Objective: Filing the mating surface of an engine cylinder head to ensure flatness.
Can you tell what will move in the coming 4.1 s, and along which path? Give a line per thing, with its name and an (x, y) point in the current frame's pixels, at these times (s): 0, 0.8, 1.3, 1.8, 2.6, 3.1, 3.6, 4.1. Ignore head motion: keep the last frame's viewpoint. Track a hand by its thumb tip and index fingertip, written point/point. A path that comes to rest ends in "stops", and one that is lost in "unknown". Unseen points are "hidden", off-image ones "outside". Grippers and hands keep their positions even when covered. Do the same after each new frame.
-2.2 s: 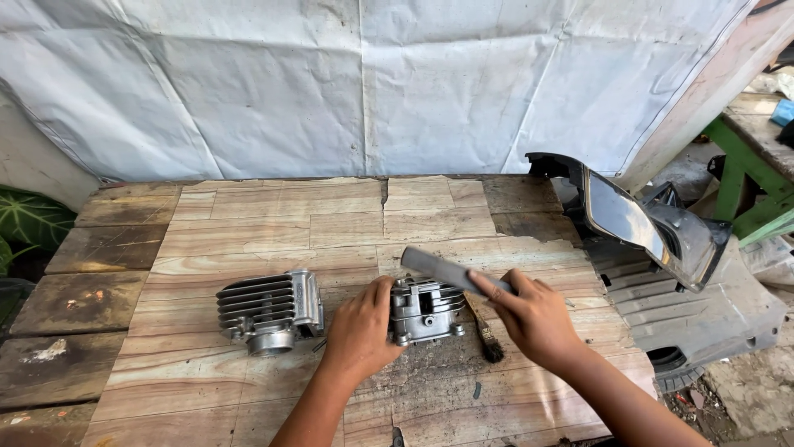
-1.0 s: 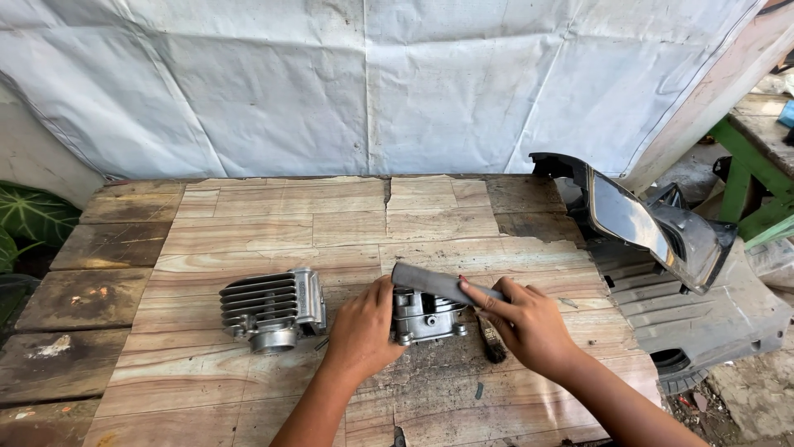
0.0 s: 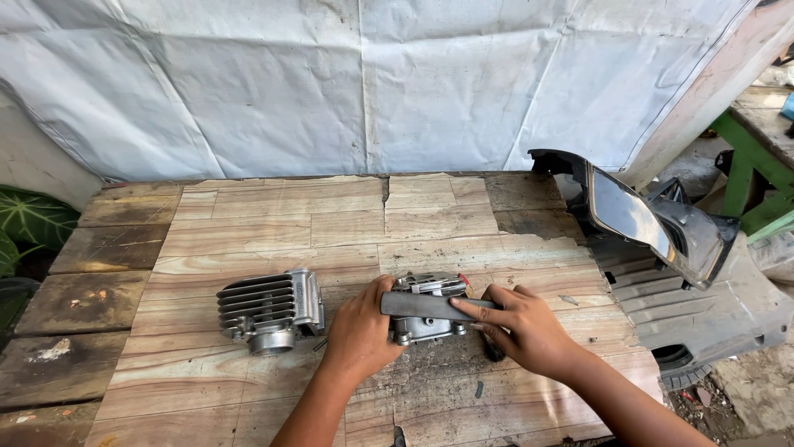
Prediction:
flat grey metal file: (442, 307) (447, 302) (454, 295) (454, 302) (453, 307) (477, 266) (455, 302) (459, 290)
right hand: (483, 319)/(455, 297) (484, 319)/(458, 295) (482, 318)/(467, 275) (482, 322)/(484, 300) (486, 321)/(485, 304) (494, 301)/(499, 282) (483, 322)/(485, 303) (484, 314)/(488, 294)

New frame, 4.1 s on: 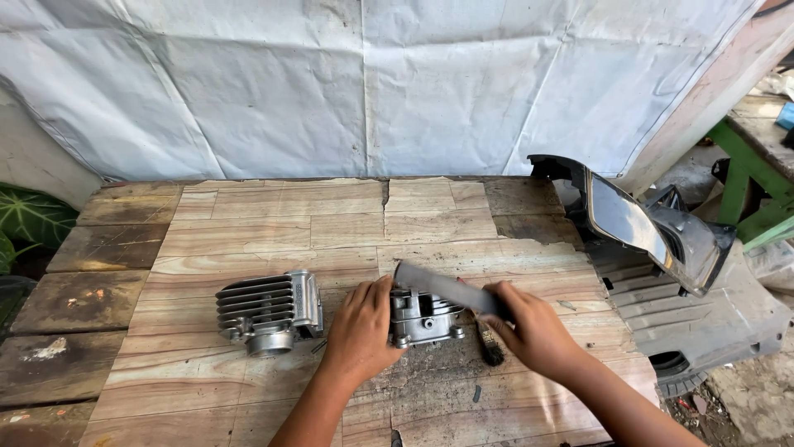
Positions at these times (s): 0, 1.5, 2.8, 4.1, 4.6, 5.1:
flat grey metal file: (458, 292) (449, 310) (463, 285) (452, 287) (453, 287) (453, 295)
left hand: (402, 344)/(385, 277) (398, 337)/(388, 281) (401, 336)/(388, 275) (437, 360)/(409, 263) (434, 348)/(417, 267) (423, 353)/(399, 258)
right hand: (483, 316)/(487, 296) (478, 324)/(478, 307) (488, 310)/(492, 297) (461, 294)/(447, 266) (459, 298)/(442, 275) (461, 305)/(443, 281)

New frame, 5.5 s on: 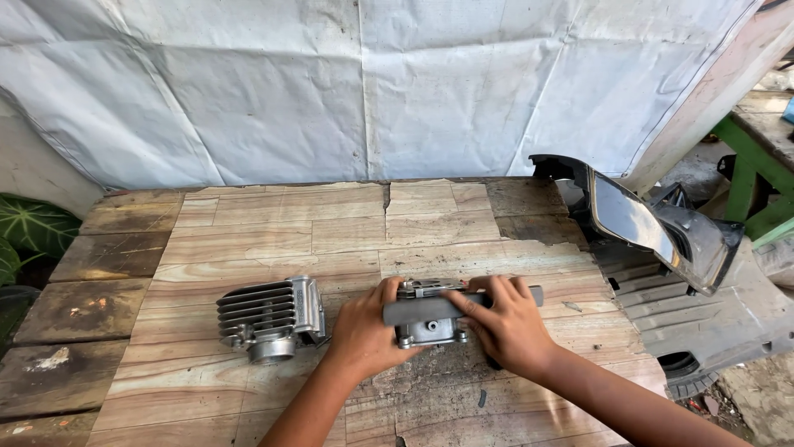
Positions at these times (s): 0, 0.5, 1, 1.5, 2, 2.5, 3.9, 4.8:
flat grey metal file: (455, 305) (495, 306) (518, 310) (520, 304) (507, 318) (503, 293) (469, 305) (469, 305)
right hand: (467, 314)/(446, 287) (493, 317)/(466, 288) (516, 326)/(492, 297) (508, 326)/(492, 296) (503, 332)/(484, 304) (494, 312)/(481, 278) (477, 323)/(463, 295) (484, 317)/(471, 290)

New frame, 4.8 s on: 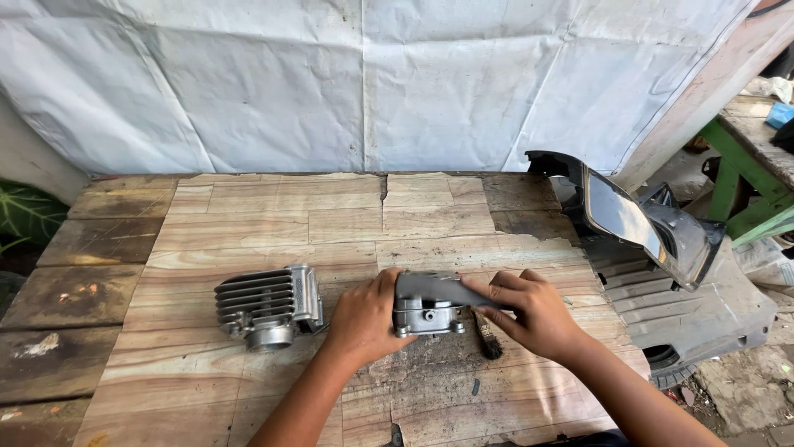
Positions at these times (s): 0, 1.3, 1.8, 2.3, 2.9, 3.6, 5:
flat grey metal file: (465, 292) (447, 307) (454, 305) (451, 307) (467, 280) (454, 305) (456, 304)
right hand: (479, 303)/(467, 278) (465, 316)/(449, 289) (470, 317)/(457, 287) (466, 321)/(450, 294) (475, 307)/(464, 274) (469, 318)/(455, 291) (468, 318)/(453, 291)

